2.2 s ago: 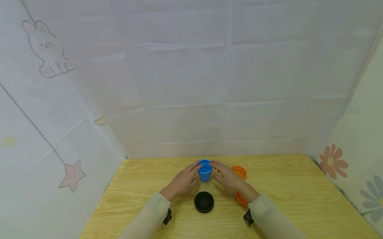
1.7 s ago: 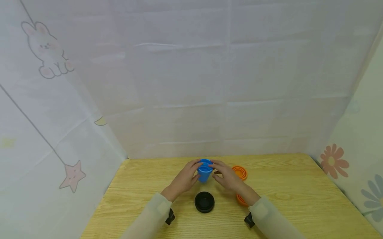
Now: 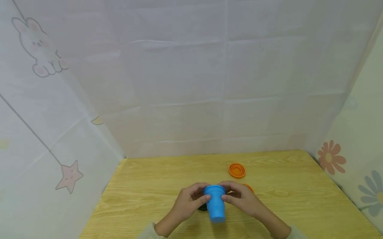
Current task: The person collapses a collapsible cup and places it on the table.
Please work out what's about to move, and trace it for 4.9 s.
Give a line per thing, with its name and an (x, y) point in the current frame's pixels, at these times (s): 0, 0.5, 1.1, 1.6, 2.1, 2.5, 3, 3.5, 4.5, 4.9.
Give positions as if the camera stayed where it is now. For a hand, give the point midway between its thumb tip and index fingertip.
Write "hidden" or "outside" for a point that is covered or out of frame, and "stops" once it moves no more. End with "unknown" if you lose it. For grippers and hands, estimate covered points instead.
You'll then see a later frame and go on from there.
blue collapsible cup: (215, 202) (217, 206) (219, 204) (220, 202) (220, 202) (219, 198) (220, 191) (217, 188) stops
left hand: (206, 191) (208, 194) (209, 191) (209, 190) (210, 191) (210, 190) (209, 184) (208, 183) stops
right hand: (215, 191) (216, 194) (216, 192) (216, 192) (216, 192) (216, 188) (217, 183) stops

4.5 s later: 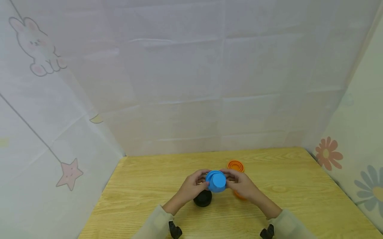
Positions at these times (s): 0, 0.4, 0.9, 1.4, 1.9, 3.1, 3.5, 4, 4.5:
blue collapsible cup: (216, 181) (215, 182) (215, 181) (215, 181) (215, 186) (214, 189) (214, 188) stops
left hand: (206, 176) (205, 178) (205, 176) (206, 176) (207, 182) (207, 185) (207, 184) (208, 182) (207, 180)
right hand: (216, 177) (215, 178) (214, 176) (213, 175) (214, 179) (212, 186) (211, 183) stops

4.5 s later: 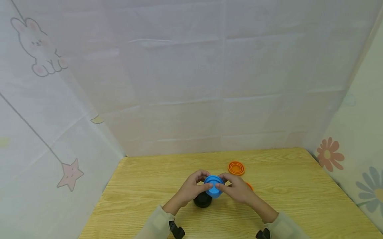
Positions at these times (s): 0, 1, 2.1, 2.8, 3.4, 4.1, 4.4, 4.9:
right hand: (210, 183) (212, 178) (214, 174) (211, 178) (211, 178) (211, 179) (212, 176) (214, 174)

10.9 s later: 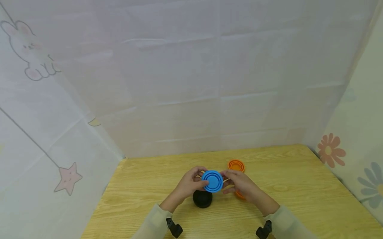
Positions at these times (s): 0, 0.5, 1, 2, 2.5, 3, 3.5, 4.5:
blue collapsible cup: (212, 181) (213, 181) (213, 183) (210, 177) (207, 173) (205, 171) (202, 169) (199, 170)
left hand: (204, 177) (204, 180) (205, 186) (197, 170) (196, 169) (193, 168) (191, 166) (187, 168)
right hand: (215, 175) (213, 177) (213, 177) (212, 170) (208, 165) (205, 165) (202, 164) (200, 164)

